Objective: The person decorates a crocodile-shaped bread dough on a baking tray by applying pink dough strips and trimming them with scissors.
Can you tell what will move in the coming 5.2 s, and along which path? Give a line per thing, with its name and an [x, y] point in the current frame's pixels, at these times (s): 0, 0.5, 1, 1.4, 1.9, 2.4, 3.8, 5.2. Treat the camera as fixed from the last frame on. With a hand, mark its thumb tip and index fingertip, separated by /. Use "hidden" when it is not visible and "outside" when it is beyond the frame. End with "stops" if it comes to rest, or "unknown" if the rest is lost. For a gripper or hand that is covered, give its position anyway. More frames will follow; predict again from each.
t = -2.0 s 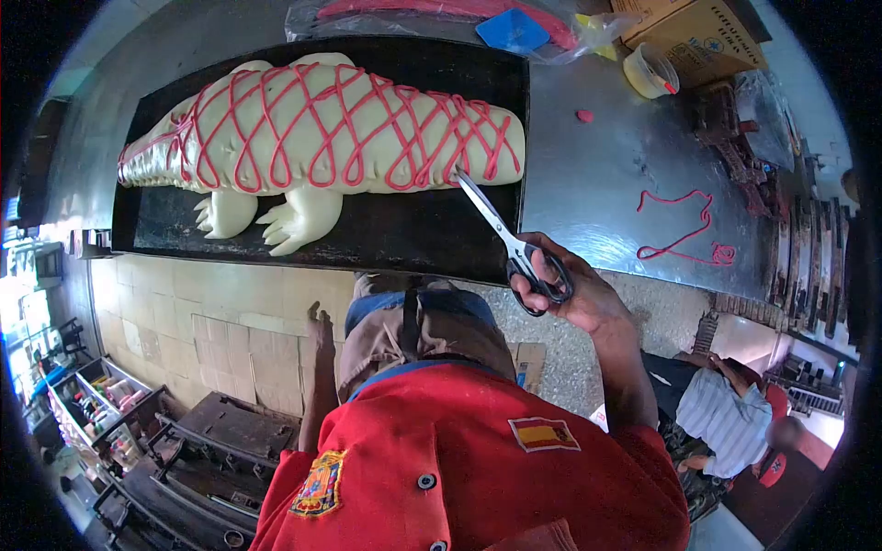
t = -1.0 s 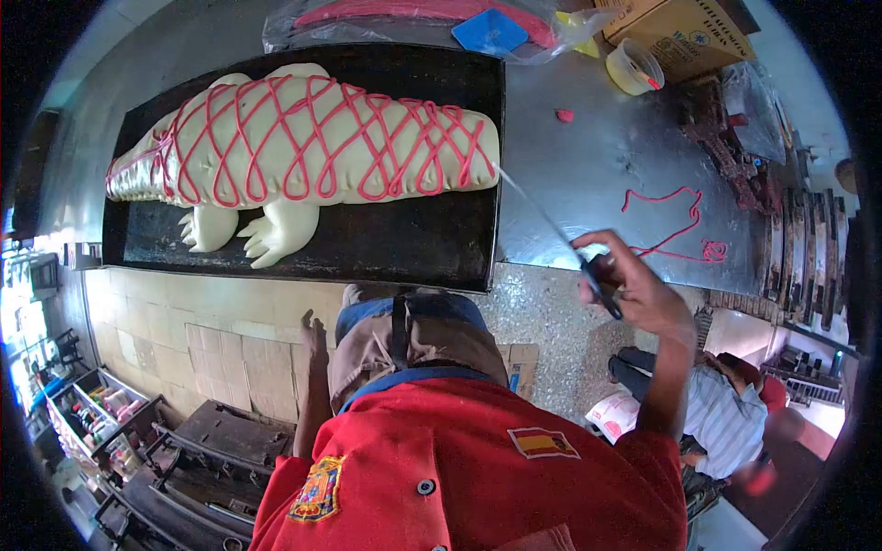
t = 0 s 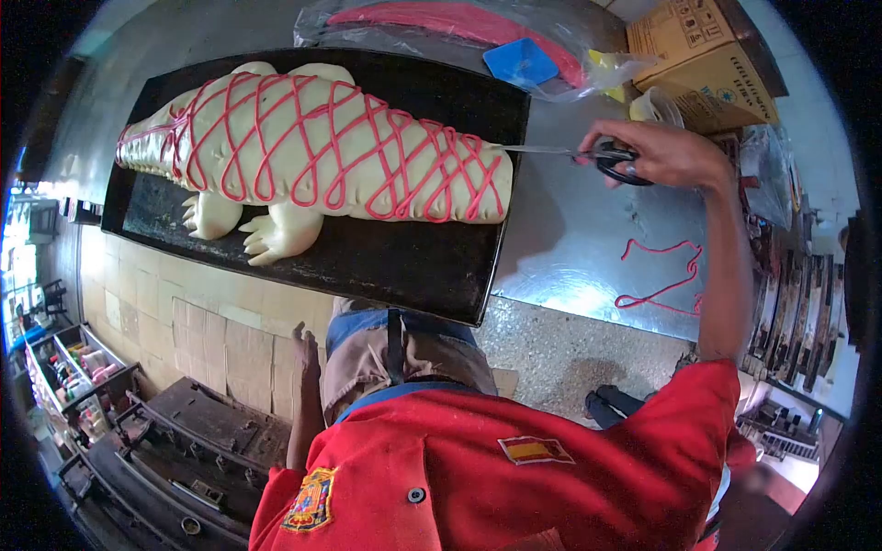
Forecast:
black-handled scissors: [582, 154] [570, 183] [509, 166] [513, 113] [485, 91] [456, 92] [354, 33] [283, 40]
left hand: [308, 329]/[304, 320] [311, 325]/[305, 315] [308, 326]/[303, 316] [305, 334]/[300, 325] [305, 334]/[301, 325] [303, 336]/[298, 327] [242, 287]/[240, 282] [254, 306]/[253, 300]
right hand: [609, 186]/[588, 153] [611, 220]/[589, 181] [557, 192]/[528, 155] [544, 140]/[525, 101] [533, 111]/[502, 82] [510, 123]/[474, 84] [382, 44]/[368, 20] [308, 47]/[290, 28]

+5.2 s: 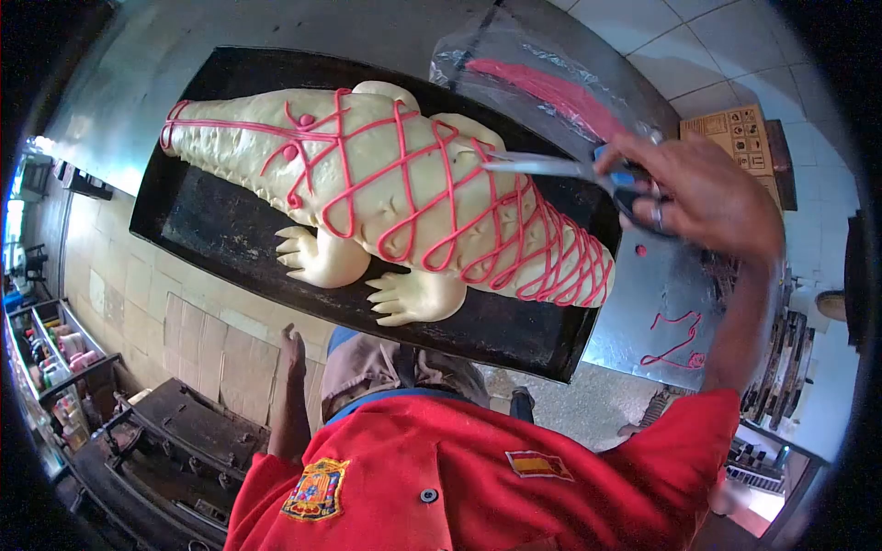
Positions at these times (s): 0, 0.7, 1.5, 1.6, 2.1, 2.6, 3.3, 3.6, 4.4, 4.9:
black-handled scissors: [595, 174] [553, 168] [434, 63] [436, 63] [468, 70] [448, 143] [529, 280] [574, 295] [626, 335] [652, 342]
left hand: [297, 333]/[293, 325] [286, 316]/[284, 308] [278, 315]/[272, 308] [277, 317]/[271, 310] [280, 315]/[278, 307] [281, 311]/[279, 302] [292, 329]/[289, 319] [288, 309]/[286, 298] [313, 352]/[306, 342] [203, 319]/[196, 309]
right hand: [635, 218]/[613, 174] [600, 195]/[566, 153] [460, 80]/[442, 58] [462, 77]/[431, 56] [510, 92]/[472, 65] [533, 189]/[477, 130] [571, 315]/[544, 261] [610, 321]/[594, 281] [643, 359]/[641, 321] [648, 390]/[666, 346]

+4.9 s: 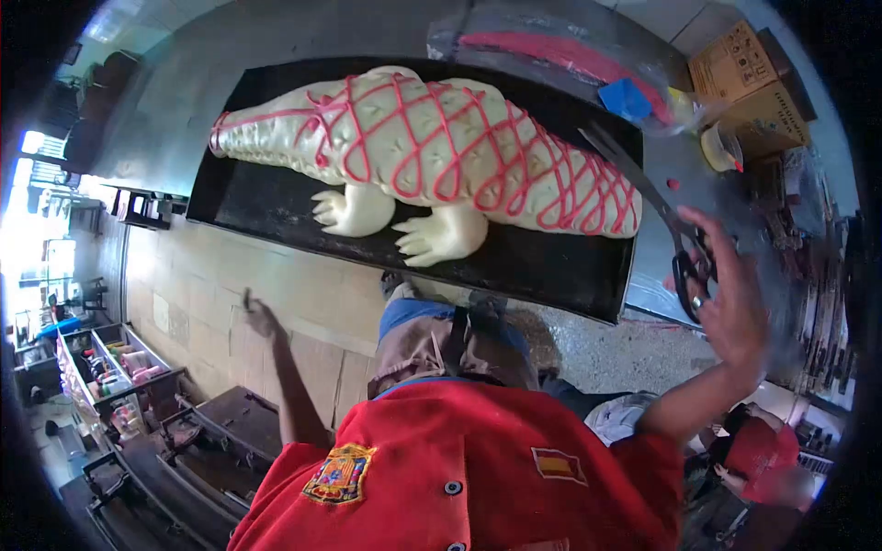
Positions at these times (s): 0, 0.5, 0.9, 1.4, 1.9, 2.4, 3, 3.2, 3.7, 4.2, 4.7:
black-handled scissors: [671, 220] [398, 221] [363, 201] [518, 313] [489, 275] [432, 97] [411, 154] [388, 189] [183, 235] [184, 188] [189, 193]
black baking tray with crocodile-shaped dough: [420, 172] [420, 172] [423, 173] [427, 190] [387, 213] [328, 188] [337, 164] [346, 149] [389, 128] [415, 128] [417, 133]
left hand: [256, 298]/[249, 291] [191, 170]/[187, 159] [199, 166]/[201, 156] [201, 208]/[196, 192] [210, 339]/[205, 330] [248, 384]/[242, 379] [310, 357]/[288, 337] [325, 349]/[291, 321] [226, 262]/[233, 253] stops
right hand: [686, 285]/[686, 219] [425, 274]/[403, 209] [390, 252]/[366, 190] [483, 322]/[513, 315] [465, 288]/[491, 276] [411, 116]/[436, 104] [395, 175]/[411, 150] [370, 211]/[391, 181] [184, 232]/[188, 244] [180, 177]/[189, 190] [184, 185]/[195, 197]

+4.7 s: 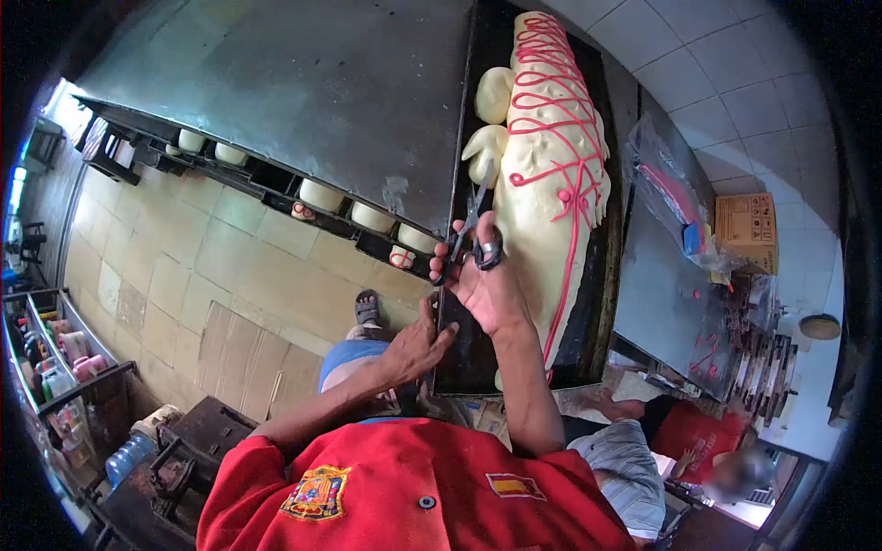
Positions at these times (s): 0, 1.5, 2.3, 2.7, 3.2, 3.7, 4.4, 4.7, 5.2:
black-handled scissors: [470, 223] [464, 129] [469, 160] [652, 295] [626, 268] [598, 148] [600, 304] [592, 291] [586, 282]
black baking tray with crocodile-shaped dough: [535, 193] [536, 183] [535, 189] [537, 200] [479, 207] [433, 157] [440, 130] stops
left hand: [455, 326]/[429, 299] [452, 329]/[435, 296] [455, 326]/[436, 291] [445, 306]/[438, 281] [435, 354]/[415, 335] [479, 294]/[444, 284] [426, 246]/[443, 226] [425, 225]/[436, 205] [421, 212]/[436, 201]
right hand: [491, 216]/[458, 227] [480, 111]/[455, 135] [491, 140]/[463, 155] [636, 315]/[649, 299] [614, 279]/[627, 269] [590, 156]/[605, 142] [578, 330]/[604, 307] [573, 312]/[598, 290] [573, 306]/[596, 281]

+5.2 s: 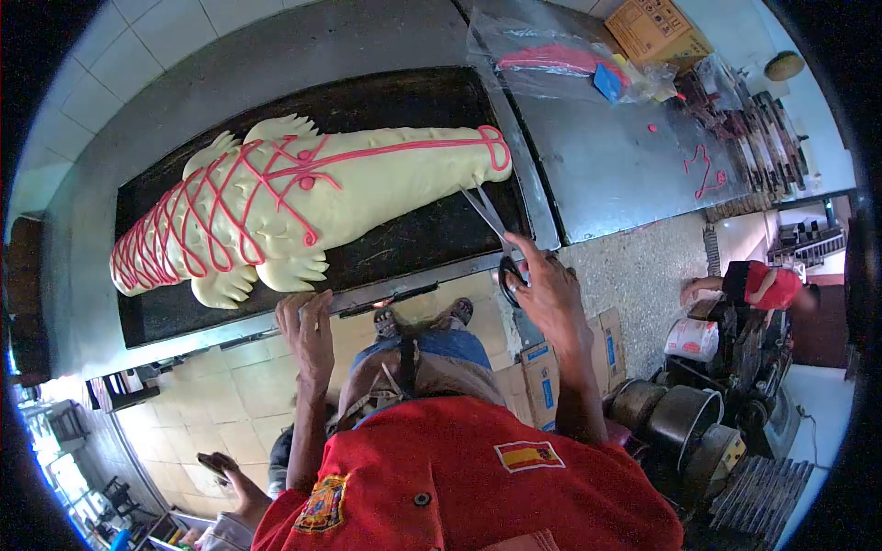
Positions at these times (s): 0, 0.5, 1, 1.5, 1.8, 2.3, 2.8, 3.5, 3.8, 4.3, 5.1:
black-handled scissors: [506, 245] [488, 243] [475, 249] [468, 265] [446, 265] [428, 275] [412, 291] [432, 233] [462, 233] [491, 223] [351, 259]
left hand: [325, 305]/[324, 293] [327, 306]/[324, 293] [327, 305]/[324, 294] [324, 305]/[323, 294] [324, 305]/[322, 296] [326, 307]/[323, 294] [325, 306]/[323, 293] [325, 307]/[322, 293] [325, 306]/[322, 294] [327, 305]/[324, 293] [246, 316]/[245, 292]
right hand: [509, 276]/[515, 236] [501, 275]/[498, 238] [480, 278]/[481, 241] [475, 295]/[474, 254] [455, 295]/[452, 255] [439, 303]/[435, 266] [423, 328]/[418, 286] [447, 265]/[447, 223] [471, 267]/[473, 228] [501, 252]/[505, 218] [346, 305]/[361, 247]

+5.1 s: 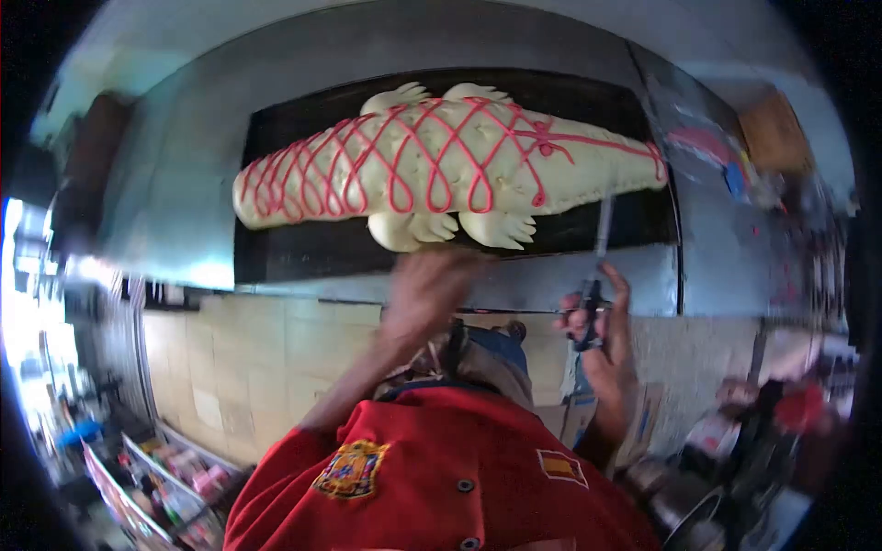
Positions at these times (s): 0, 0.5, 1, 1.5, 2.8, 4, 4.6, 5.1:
black-handled scissors: [597, 275] [457, 282] [437, 287] [399, 307] [335, 291] [684, 262] [720, 244] [718, 248]
black baking tray with crocodile-shaped dough: [448, 172] [456, 189] [458, 187] [456, 188] [446, 197] [456, 189] stops
left hand: [464, 288]/[477, 264] [227, 241]/[231, 233] [235, 241]/[236, 231] [236, 240]/[236, 228] [236, 238]/[236, 224] [233, 239]/[229, 230] [288, 300]/[269, 297] [316, 276]/[305, 276]
right hand: [581, 312]/[604, 268] [437, 300]/[472, 271] [414, 302]/[452, 274] [373, 320]/[414, 295] [316, 325]/[343, 285] [679, 270]/[702, 263] [714, 253]/[726, 248] [715, 250]/[725, 244]

